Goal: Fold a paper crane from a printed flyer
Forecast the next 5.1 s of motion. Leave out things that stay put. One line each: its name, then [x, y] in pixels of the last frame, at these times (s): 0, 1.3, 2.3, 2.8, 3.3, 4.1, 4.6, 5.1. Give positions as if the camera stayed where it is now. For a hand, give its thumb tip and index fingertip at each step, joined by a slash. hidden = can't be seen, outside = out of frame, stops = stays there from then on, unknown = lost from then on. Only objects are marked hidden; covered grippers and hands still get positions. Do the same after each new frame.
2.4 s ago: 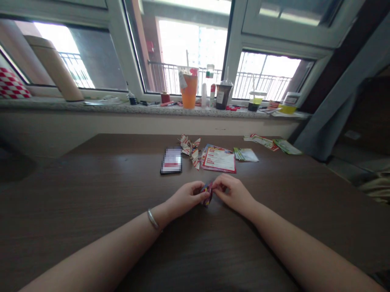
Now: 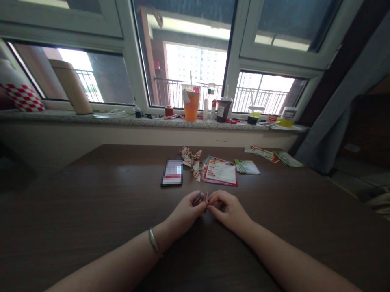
left hand: [211, 202]/[206, 204] [207, 192]/[205, 196] [207, 198]/[202, 203] [207, 200]/[204, 198] [208, 199]/[205, 199] [200, 196]/[200, 198] [201, 198]/[205, 194] [201, 198]/[205, 196]
right hand: [209, 208]/[210, 208] [205, 196]/[206, 199] [201, 206]/[204, 209] [204, 198]/[210, 201] [204, 196]/[206, 195] [205, 196]/[211, 198] [203, 196]/[210, 196] [206, 195]/[207, 200]

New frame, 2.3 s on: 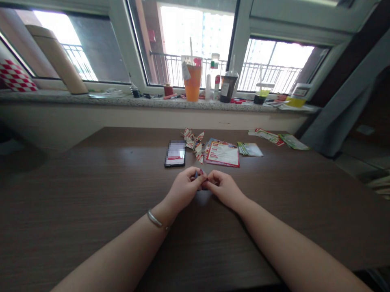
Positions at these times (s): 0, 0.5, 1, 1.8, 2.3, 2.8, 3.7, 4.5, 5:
colorful folded paper crane: [202, 178] [206, 171] [206, 171] [206, 174] [207, 172] [207, 172] [205, 168] [206, 169] [205, 171]
left hand: [210, 176]/[205, 180] [209, 177]/[206, 175] [210, 176]/[207, 176] [202, 174]/[203, 176] [203, 176]/[207, 172] [203, 176]/[207, 174] [198, 166]/[194, 172] [201, 168]/[196, 172] [204, 170]/[201, 175]
right hand: [203, 183]/[206, 186] [207, 176]/[212, 179] [206, 174]/[208, 173] [207, 174]/[213, 176] [206, 173]/[212, 174] [209, 173]/[209, 177] [215, 167]/[218, 174] [211, 167]/[213, 172] [207, 171]/[208, 174]

